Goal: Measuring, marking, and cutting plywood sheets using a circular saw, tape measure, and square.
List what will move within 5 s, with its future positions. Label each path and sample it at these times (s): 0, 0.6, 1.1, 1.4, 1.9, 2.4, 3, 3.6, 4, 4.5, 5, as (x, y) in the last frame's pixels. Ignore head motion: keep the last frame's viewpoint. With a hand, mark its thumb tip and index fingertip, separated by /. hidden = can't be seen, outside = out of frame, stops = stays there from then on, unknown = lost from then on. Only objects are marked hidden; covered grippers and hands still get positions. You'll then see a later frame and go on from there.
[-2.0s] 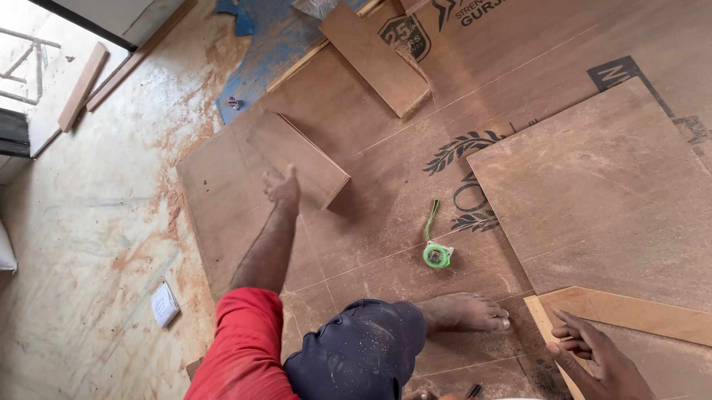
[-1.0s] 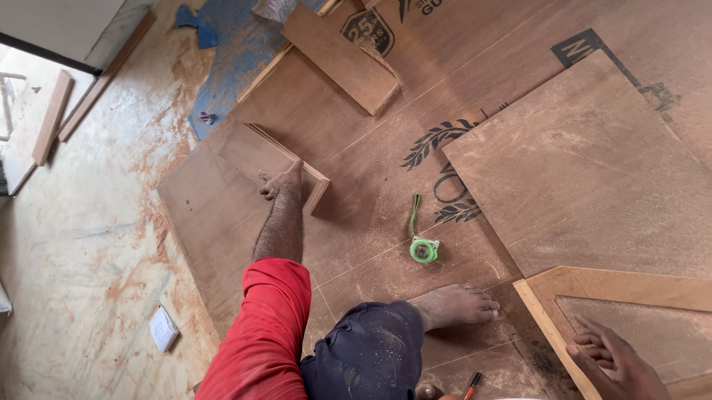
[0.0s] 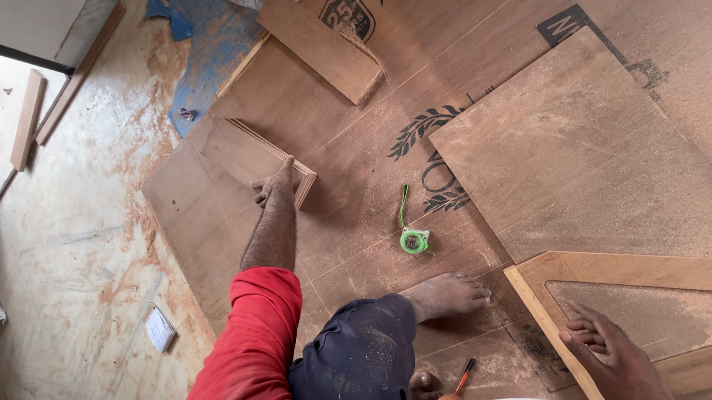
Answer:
wooden triangular square: (612, 273) (612, 273) outside outside (582, 131) (543, 132) stops
green tape measure: (414, 241) (414, 241) (414, 241) (428, 241) (445, 246) (471, 243) (453, 326) (443, 319) (450, 323) (442, 322) (465, 331)
left hand: (461, 304)/(489, 300) (495, 321)/(520, 318) (503, 317)/(521, 312) (450, 272)/(464, 256) (480, 272)/(490, 257) (522, 280)/(534, 259) (500, 363)/(516, 355) (494, 359)/(511, 339) (502, 373)/(515, 363) (514, 373)/(526, 363) outside
right hand: (564, 332)/(577, 305) (603, 344)/(623, 313) (709, 398)/outside (711, 387)/outside outside outside outside/(659, 360) (669, 280)/outside outside outside (625, 349)/(692, 361)

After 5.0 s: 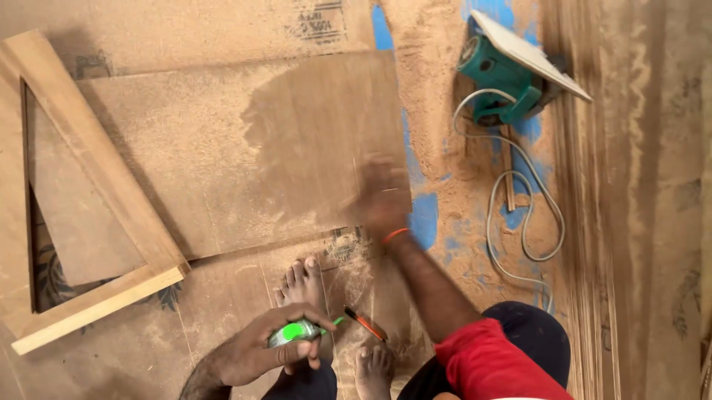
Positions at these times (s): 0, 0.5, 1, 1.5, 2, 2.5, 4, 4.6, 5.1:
green tape measure: (293, 332) (320, 275) (288, 250) (285, 246) (287, 246) (286, 248) (282, 252) stops
orange and black pencil: (365, 323) (365, 323) (365, 323) (365, 323) (364, 321) (405, 220) (395, 225) stops
left hand: (313, 347)/(329, 333) (335, 285)/(303, 231) (303, 252)/(296, 236) (297, 240)/(288, 232) (297, 241)/(288, 235) (293, 244)/(284, 241) stops
right hand: (354, 201)/(370, 165) (335, 259)/(331, 242) (430, 204)/(431, 197) (415, 217)/(427, 219) (377, 334)/(380, 334) (385, 224)/(379, 221) (372, 229)/(366, 226) stops

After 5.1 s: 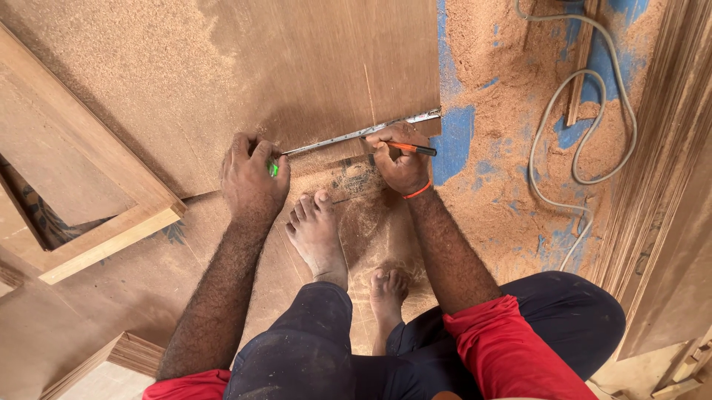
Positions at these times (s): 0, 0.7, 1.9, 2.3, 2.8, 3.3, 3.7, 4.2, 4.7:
green tape measure: (274, 168) outside outside outside outside outside outside outside (216, 192)
orange and black pencil: (403, 146) (411, 142) outside outside outside outside outside outside (449, 79)
rectangular plywood sheet: (239, 78) (239, 78) (239, 78) (239, 78) (239, 78) (239, 78) (239, 78) (239, 78) (209, 65)
left hand: (283, 159)/(274, 158) outside outside outside outside outside outside outside (252, 192)/(237, 167)
right hand: (382, 141)/(374, 141) (388, 139)/(385, 140) outside outside outside outside outside outside (414, 103)/(449, 101)

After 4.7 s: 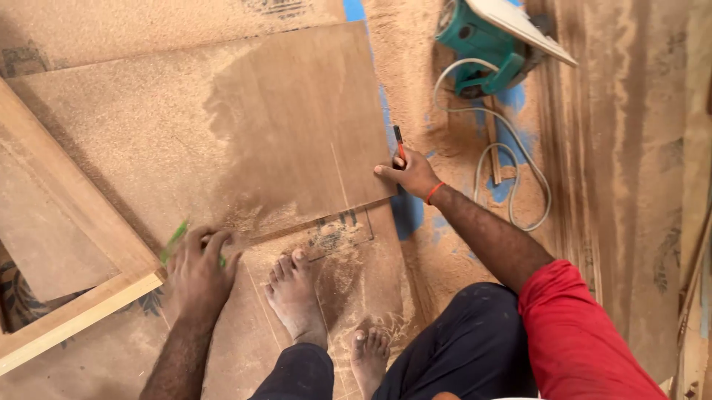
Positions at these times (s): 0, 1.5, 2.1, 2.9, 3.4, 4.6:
wooden triangular square: (61, 233) (89, 215) (180, 156) (248, 138) (264, 136) (251, 141)
green tape measure: (214, 253) (240, 344) stops
orange and black pencil: (400, 150) (397, 231) (357, 329) stops
rectangular plywood sheet: (211, 150) (271, 150) (275, 154) (314, 139) stops
left hand: (241, 256)/(228, 234) (207, 302)/(149, 290) (290, 249)/(261, 226) (327, 233)/(319, 201) (337, 209)/(319, 175) (320, 100)/(296, 68)
right hand: (377, 170)/(403, 166) (404, 243)/(392, 245) (378, 183)/(381, 180) (396, 242)/(399, 234) (364, 205)/(367, 214) (355, 211)/(352, 219)

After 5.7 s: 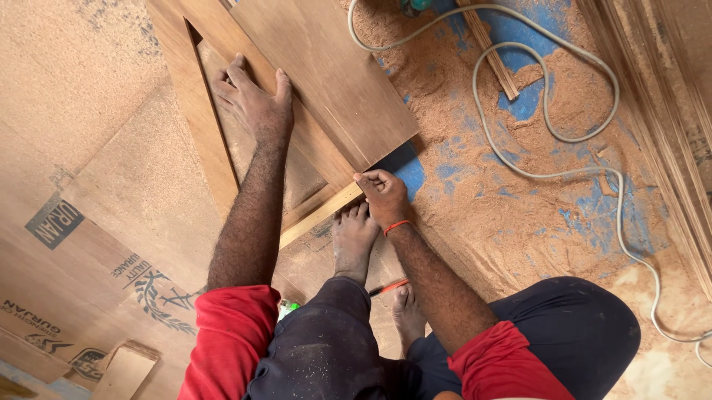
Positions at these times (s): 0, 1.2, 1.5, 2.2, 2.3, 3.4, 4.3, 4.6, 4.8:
wooden triangular square: (261, 128) (262, 128) (260, 126) (260, 129) (259, 130) (251, 139) (240, 151) (234, 146) (233, 148)
teal circular saw: (416, 4) (416, 4) (416, 4) (416, 4) (416, 4) (416, 4) outside outside (204, 109)
left hand: (280, 76)/(238, 56) (279, 75)/(242, 58) (278, 73)/(244, 54) (305, 86)/(245, 49) (310, 92)/(244, 47) (305, 139)/(232, 68) (299, 152)/(228, 88) stops
right hand: (356, 176)/(361, 182) (356, 176)/(361, 181) (355, 176)/(361, 180) (356, 171)/(362, 177) (356, 171)/(360, 175) (351, 184)/(358, 186) (422, 9)/outside outside (404, 103)/(430, 53)

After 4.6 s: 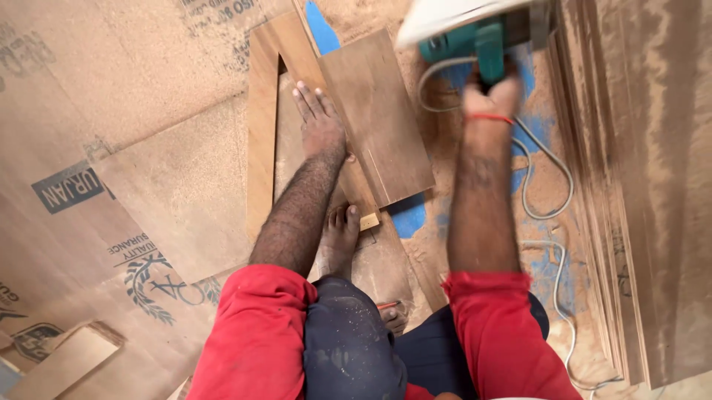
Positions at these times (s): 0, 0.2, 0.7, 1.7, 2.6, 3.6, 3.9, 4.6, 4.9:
teal circular saw: (476, 31) (509, 124) (464, 236) (462, 219) (449, 166) (425, 93) (417, 59) (372, 14) outside
left hand: (352, 160)/(314, 90) (354, 158)/(316, 87) (357, 157)/(321, 87) (347, 155)/(325, 88) (349, 154)/(327, 88) (351, 153)/(329, 88) (352, 155)/(329, 88) (347, 141)/(326, 87) (334, 128)/(324, 89)
right hand: (511, 61)/(505, 57) (504, 147)/(526, 118) (440, 274)/(447, 260) (433, 251)/(433, 242) (418, 205)/(421, 201) (399, 136)/(402, 139) (392, 111)/(398, 113) (369, 38)/(373, 42) outside

